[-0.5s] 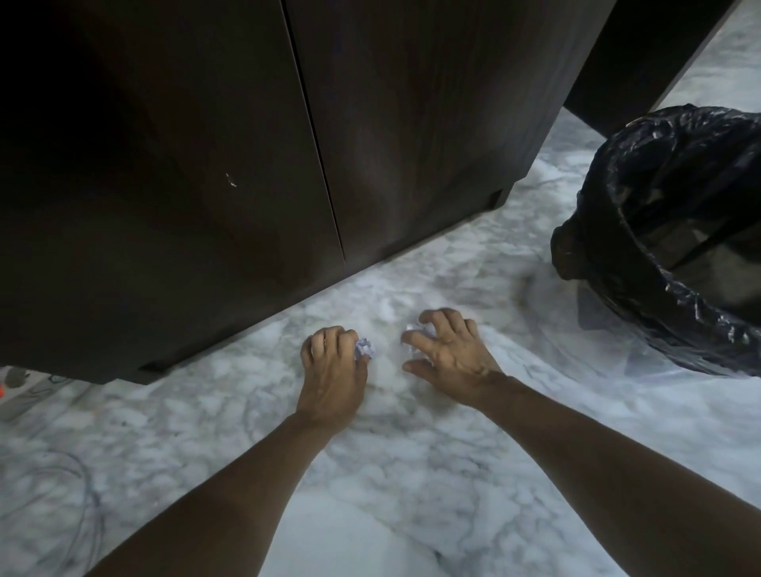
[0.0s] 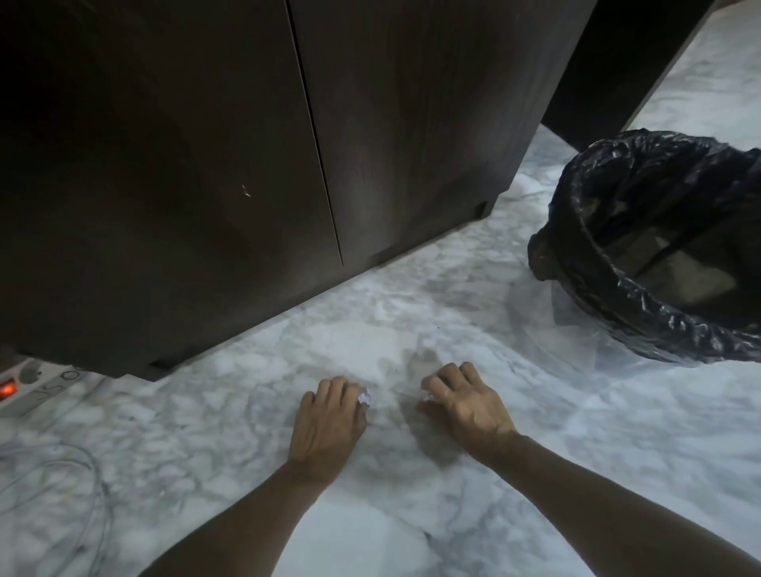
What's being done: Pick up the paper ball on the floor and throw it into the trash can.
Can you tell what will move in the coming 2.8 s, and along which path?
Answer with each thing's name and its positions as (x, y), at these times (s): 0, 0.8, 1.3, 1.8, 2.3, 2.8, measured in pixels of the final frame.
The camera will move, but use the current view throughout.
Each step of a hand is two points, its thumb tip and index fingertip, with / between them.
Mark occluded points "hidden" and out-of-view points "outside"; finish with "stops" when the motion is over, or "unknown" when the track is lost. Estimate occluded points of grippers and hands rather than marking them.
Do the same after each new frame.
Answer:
crumpled white paper ball: (361, 397) outside outside stops
crumpled white paper ball: (430, 395) outside outside outside hidden hidden
trash can with black liner: (648, 256) (648, 256) (648, 256) (648, 256) (583, 250) (577, 220)
left hand: (359, 401)/(355, 403) (667, 165)/(632, 163) (699, 227)/(671, 214) (687, 307)/(610, 215) (611, 278)/(521, 194) (584, 248)/(513, 162)
right hand: (419, 407)/(428, 391) outside outside (754, 281)/outside (648, 309)/(715, 284) (619, 254)/(682, 234)

